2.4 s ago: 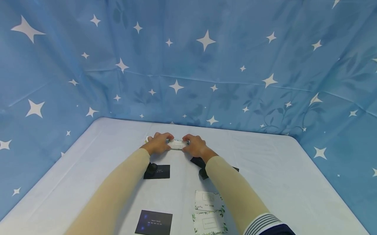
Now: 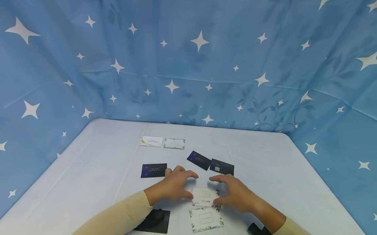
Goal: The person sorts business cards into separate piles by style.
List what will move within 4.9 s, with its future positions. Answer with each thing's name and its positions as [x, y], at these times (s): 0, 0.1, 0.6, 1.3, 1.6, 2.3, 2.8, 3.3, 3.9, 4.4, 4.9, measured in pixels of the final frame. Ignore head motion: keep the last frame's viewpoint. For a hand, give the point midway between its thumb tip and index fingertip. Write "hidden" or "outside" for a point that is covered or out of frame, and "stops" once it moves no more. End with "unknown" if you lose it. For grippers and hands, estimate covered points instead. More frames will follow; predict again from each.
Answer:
white leafy card with printed details: [206, 198] [206, 198] [205, 197] [205, 197] [206, 196] [205, 195] [205, 195] [204, 189] [188, 157] [177, 143] [173, 142]
left hand: [199, 189] [199, 192] [200, 194] [202, 196] [201, 196] [200, 193] [200, 196] [199, 188] [183, 156] [173, 142] [170, 142]
right hand: [212, 191] [213, 194] [214, 197] [214, 197] [214, 197] [215, 196] [215, 195] [214, 192] [198, 159] [185, 144] [183, 143]

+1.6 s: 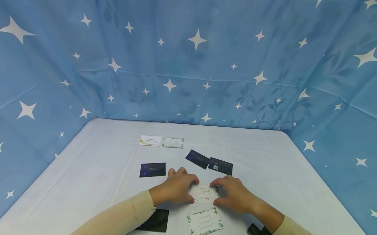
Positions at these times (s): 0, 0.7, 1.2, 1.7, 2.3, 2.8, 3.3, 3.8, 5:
white leafy card with printed details: [204, 195] [204, 193] [204, 193] [203, 188] [186, 156] [175, 142] stops
left hand: [200, 194] [199, 191] [199, 195] [198, 187] [182, 155] [171, 141] [168, 141] [168, 141] [187, 185]
right hand: [213, 195] [214, 195] [214, 194] [212, 190] [196, 158] [184, 143] [181, 142] [181, 142] [202, 213]

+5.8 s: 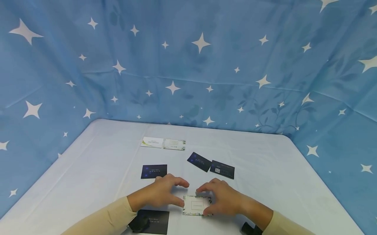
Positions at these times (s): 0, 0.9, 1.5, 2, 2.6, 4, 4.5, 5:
white card with leafy border: [197, 206] [196, 204] [195, 204] [195, 201] [194, 196] [175, 143] stops
left hand: [190, 196] [190, 201] [190, 198] [189, 201] [190, 200] [172, 144] stops
right hand: [201, 205] [205, 204] [204, 196] [204, 202] [205, 197] [184, 144] stops

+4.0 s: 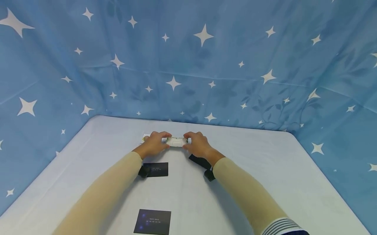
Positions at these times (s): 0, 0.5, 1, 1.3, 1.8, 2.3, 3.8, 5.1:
dark blue business card: [199, 161] [199, 161] [199, 161] [199, 161] [199, 161] [203, 160] [202, 145] [203, 144]
left hand: [173, 141] [171, 141] [171, 141] [176, 139] [194, 155] [199, 157] [197, 144] [207, 152]
right hand: [186, 142] [184, 141] [184, 141] [186, 139] [211, 154] [212, 163] [213, 145] [220, 158]

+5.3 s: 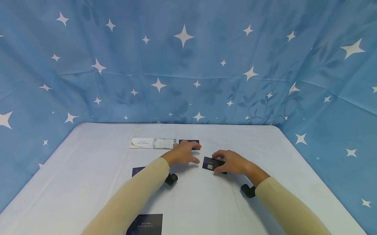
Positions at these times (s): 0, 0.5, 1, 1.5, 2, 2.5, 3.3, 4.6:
dark business card with QR code: [214, 165] [215, 165] [214, 165] [209, 160] [196, 147] [190, 144] stops
left hand: [203, 155] [211, 164] [210, 163] [206, 159] [192, 146] [187, 143] [186, 143] [144, 174]
right hand: [215, 164] [223, 168] [224, 166] [220, 160] [207, 147] [200, 143] [199, 144] [159, 170]

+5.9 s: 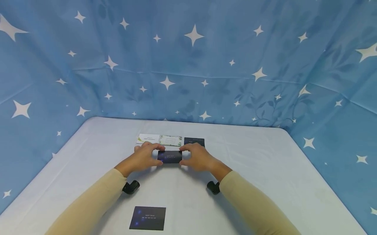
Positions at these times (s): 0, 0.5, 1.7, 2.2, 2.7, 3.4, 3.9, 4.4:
dark blue business card: [170, 157] [187, 147] [194, 142] stops
dark blue business card: [148, 218] [148, 218] [148, 218] [148, 218] [148, 218] [148, 218] [154, 208] [155, 206]
left hand: [166, 157] [184, 146] [193, 141] [192, 141] [186, 143] [155, 196] [151, 210] [149, 207]
right hand: [182, 156] [199, 147] [205, 143] [206, 143] [199, 147] [166, 204] [167, 215] [168, 212]

